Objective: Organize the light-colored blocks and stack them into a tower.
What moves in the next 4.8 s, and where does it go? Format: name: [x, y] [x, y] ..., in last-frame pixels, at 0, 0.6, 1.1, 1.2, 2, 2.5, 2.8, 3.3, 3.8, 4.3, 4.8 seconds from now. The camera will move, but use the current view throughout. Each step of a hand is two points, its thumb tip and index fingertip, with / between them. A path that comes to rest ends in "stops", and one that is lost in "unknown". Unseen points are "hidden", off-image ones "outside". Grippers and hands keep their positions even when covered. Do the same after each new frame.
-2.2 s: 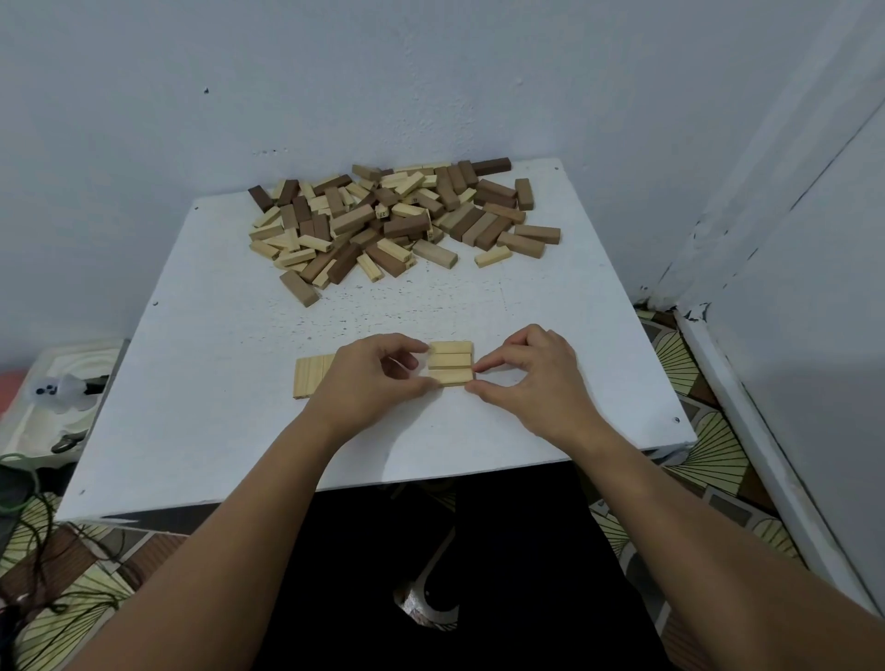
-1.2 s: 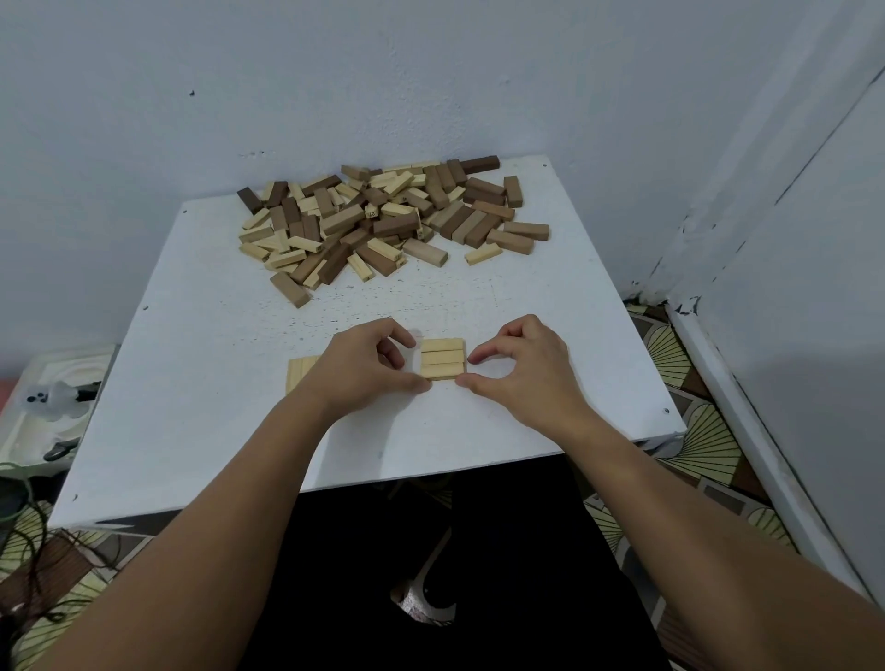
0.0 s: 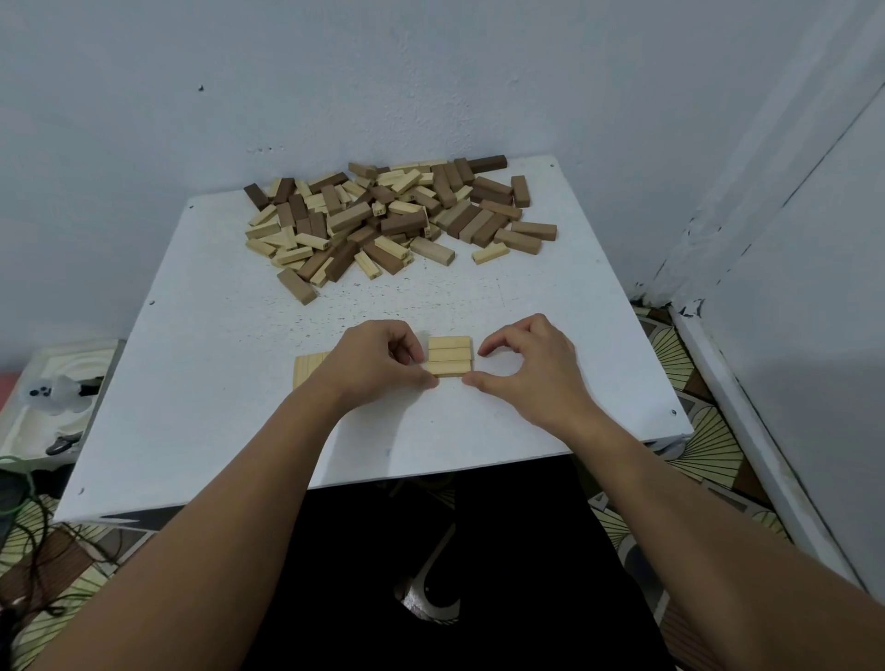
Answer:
row of three light wooden blocks: [449, 356] [449, 356] [336, 351] [314, 356] [304, 368] [303, 368] [303, 368] [302, 368] [312, 368] stops
light wooden block: [366, 264] [366, 264] [366, 264] [366, 264] [366, 264] [366, 264] [366, 264] [366, 264] [366, 264] [366, 264] [384, 284]
light wooden block: [390, 246] [390, 246] [390, 246] [390, 246] [390, 246] [390, 246] [390, 246] [390, 246] [390, 246] [390, 246] [405, 260]
left hand: [434, 381]/[418, 360] [442, 377]/[441, 336] [331, 376]/[333, 326] [312, 379]/[311, 331] [300, 390]/[297, 347] [292, 394]/[288, 346] [293, 393]/[290, 351] [290, 393]/[287, 351] [286, 394]/[285, 347] [346, 276]/[347, 257] [382, 297]/[376, 278]
right hand: [462, 373]/[479, 347] [462, 371]/[463, 329] [356, 376]/[355, 329] [334, 381]/[334, 334] [323, 386]/[327, 341] [322, 385]/[328, 336] [321, 385]/[325, 338] [325, 383]/[327, 336] [324, 382]/[328, 330] [408, 282]/[402, 246] [419, 286]/[420, 268]

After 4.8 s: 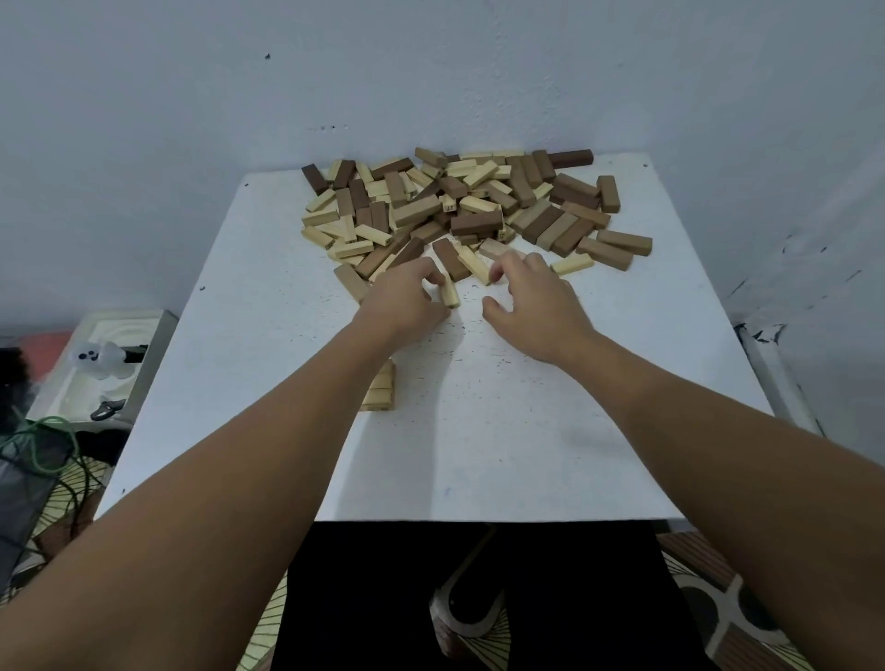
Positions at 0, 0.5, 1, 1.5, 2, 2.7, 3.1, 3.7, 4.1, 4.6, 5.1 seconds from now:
light wooden block: [448, 289] [452, 292] [469, 303] [505, 360] [513, 359] [514, 363] [515, 363] [519, 362] stops
light wooden block: [474, 264] [477, 274] [493, 285] [531, 349] [548, 352] [552, 358] [552, 353] [553, 360] stops
light wooden block: hidden hidden [489, 300] [530, 368] [536, 362] [536, 363] [533, 361] [537, 363] stops
left hand: [447, 306]/[441, 283] [454, 310]/[450, 276] [467, 321]/[462, 282] [513, 381]/[507, 343] [526, 382]/[516, 341] [526, 409]/[514, 348] [530, 392]/[514, 348] [540, 390]/[522, 339] [537, 383]/[524, 336] [543, 389]/[534, 340] [542, 388]/[539, 338]
right hand: [489, 297]/[492, 276] [480, 296]/[480, 266] [500, 301]/[489, 271] [549, 375]/[532, 339] [568, 352]/[552, 338] [557, 363]/[557, 337] [568, 358]/[556, 334] [556, 368]/[566, 341] [558, 392]/[547, 337] [549, 380]/[546, 332] [545, 381]/[546, 334]

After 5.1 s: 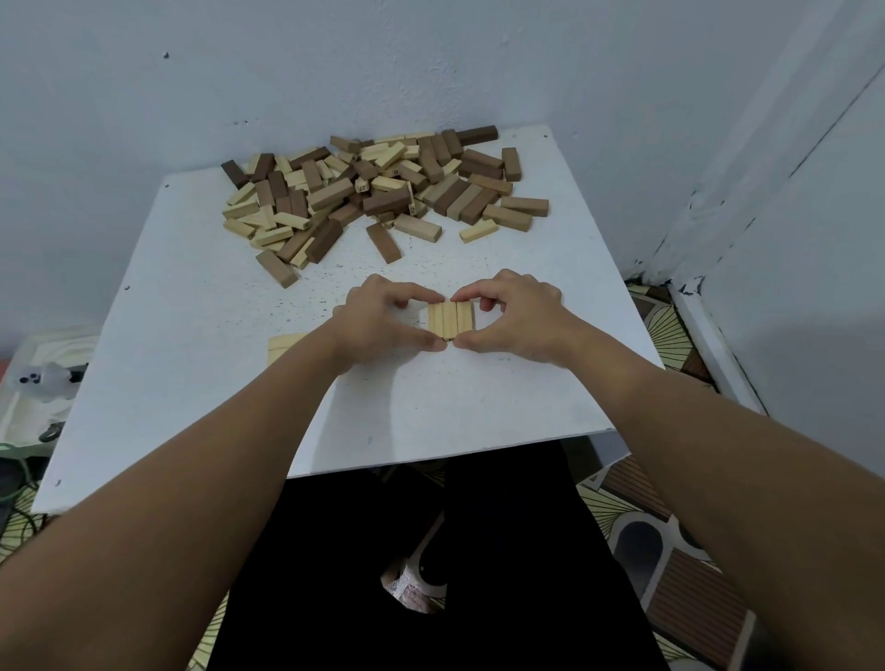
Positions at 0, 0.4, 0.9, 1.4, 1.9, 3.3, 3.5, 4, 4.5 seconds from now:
light wooden block: [436, 320] [428, 320] [281, 334] [264, 349] [263, 354] [270, 354] stops
light wooden block: [465, 318] [457, 317] [314, 332] [297, 344] stops
light wooden block: [449, 320] [443, 319] [298, 333] [282, 347] stops
left hand: [449, 340]/[446, 297] [450, 342]/[444, 294] [291, 356]/[296, 308] [275, 370]/[277, 322] [276, 377]/[276, 322] [273, 377]/[275, 332] [272, 378]/[275, 332] [257, 377]/[266, 315] [383, 251]/[388, 239]
right hand: [453, 334]/[453, 294] [447, 336]/[443, 293] [297, 357]/[295, 307] [283, 374]/[281, 321] [287, 377]/[281, 326] [287, 379]/[296, 326] [286, 377]/[292, 326] [277, 351]/[296, 306] [475, 264]/[468, 240]

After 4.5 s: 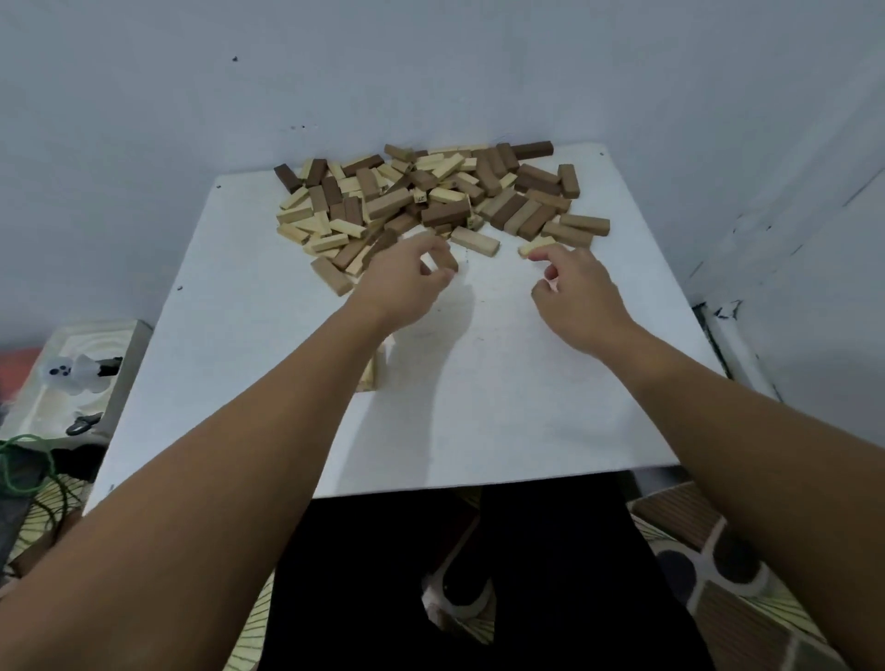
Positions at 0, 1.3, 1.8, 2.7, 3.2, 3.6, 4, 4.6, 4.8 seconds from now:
light wooden block: [534, 246] [519, 260] [521, 276] [511, 318] [509, 314] [511, 314] [508, 322] [505, 336] [499, 346]
light wooden block: hidden hidden [520, 256] [504, 305] [500, 306] [502, 305] [502, 309] [504, 323] [497, 331]
light wooden block: hidden hidden hidden [493, 299] [491, 298] [493, 297] [496, 298] [504, 310] [494, 318]
left hand: [450, 264]/[453, 253] [501, 248]/[503, 212] [519, 254]/[521, 248] [514, 293]/[503, 291] [478, 305]/[484, 294] [496, 315]/[493, 293] [503, 336]/[495, 301] [496, 350]/[500, 323] [480, 360]/[489, 313]
right hand: [538, 282]/[530, 257] [544, 269]/[531, 245] [536, 275]/[534, 261] [493, 332]/[523, 297] [497, 328]/[520, 294] [525, 307]/[523, 288] [532, 319]/[523, 300] [522, 338]/[522, 320] [512, 347]/[523, 318]

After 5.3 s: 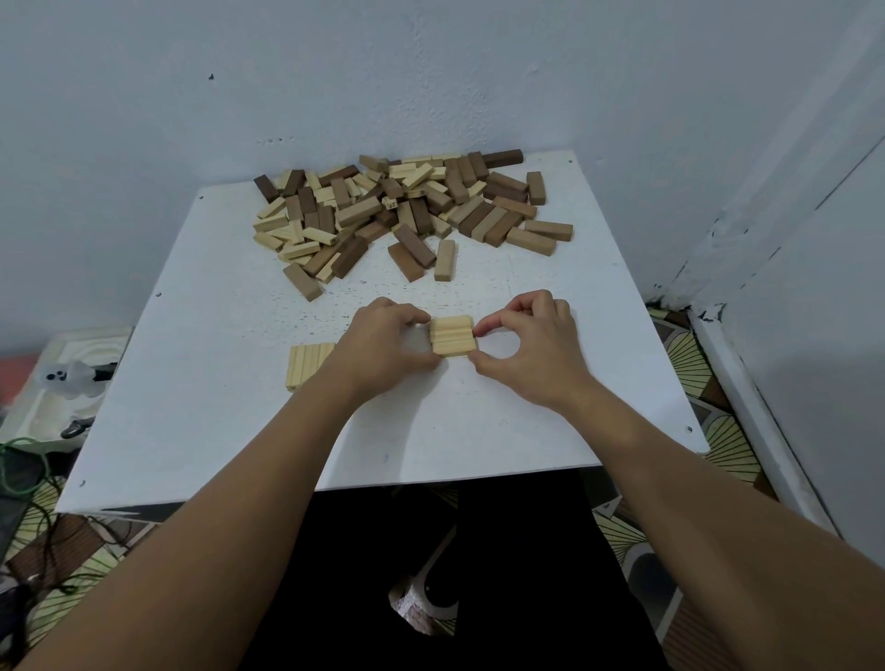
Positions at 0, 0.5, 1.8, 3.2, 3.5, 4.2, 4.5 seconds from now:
left hand: [440, 355]/[430, 316] [440, 358]/[424, 339] [443, 357]/[426, 323] [442, 358]/[428, 341] [442, 357]/[428, 340] [445, 356]/[442, 313] [443, 359]/[441, 313]
right hand: [467, 350]/[474, 329] [467, 353]/[480, 344] [466, 351]/[478, 313] [465, 351]/[480, 334] [463, 353]/[481, 334] [467, 347]/[467, 307] [460, 358]/[464, 317]

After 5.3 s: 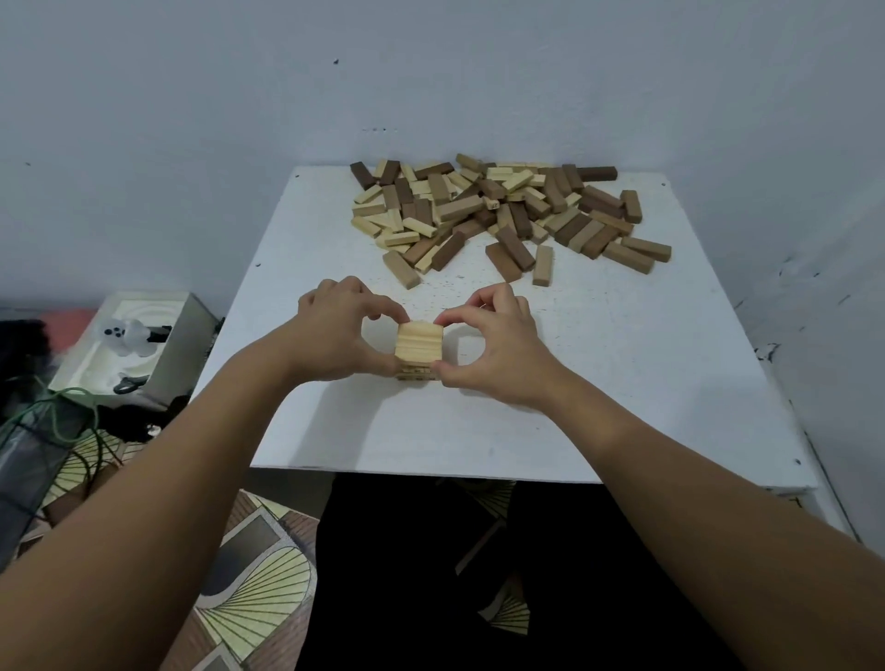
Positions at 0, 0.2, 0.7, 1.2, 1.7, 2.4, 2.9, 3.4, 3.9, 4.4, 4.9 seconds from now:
light wooden block: [419, 227] [419, 227] [419, 227] [419, 227] [419, 227] [419, 227] [419, 227] [419, 227] [419, 227] [422, 222] [436, 239]
light wooden block: [401, 238] [401, 238] [401, 238] [401, 238] [401, 238] [401, 238] [401, 238] [401, 238] [391, 242] [388, 252] [391, 263]
left hand: [407, 365]/[414, 321] [407, 363]/[411, 318] [403, 366]/[408, 319] [403, 368]/[399, 319] [398, 372]/[389, 330] [398, 379]/[384, 353] [391, 369]/[383, 347] [394, 252]/[396, 232] [386, 257]/[380, 241] [389, 259]/[385, 235] [378, 256]/[384, 253]
right hand: [431, 368]/[434, 324] [430, 368]/[431, 323] [431, 373]/[432, 328] [436, 372]/[439, 320] [434, 374]/[442, 322] [437, 380]/[447, 364] [445, 366]/[450, 357] [442, 268]/[430, 235] [449, 256]/[449, 239] [433, 244]/[432, 220] [440, 238]/[444, 232]

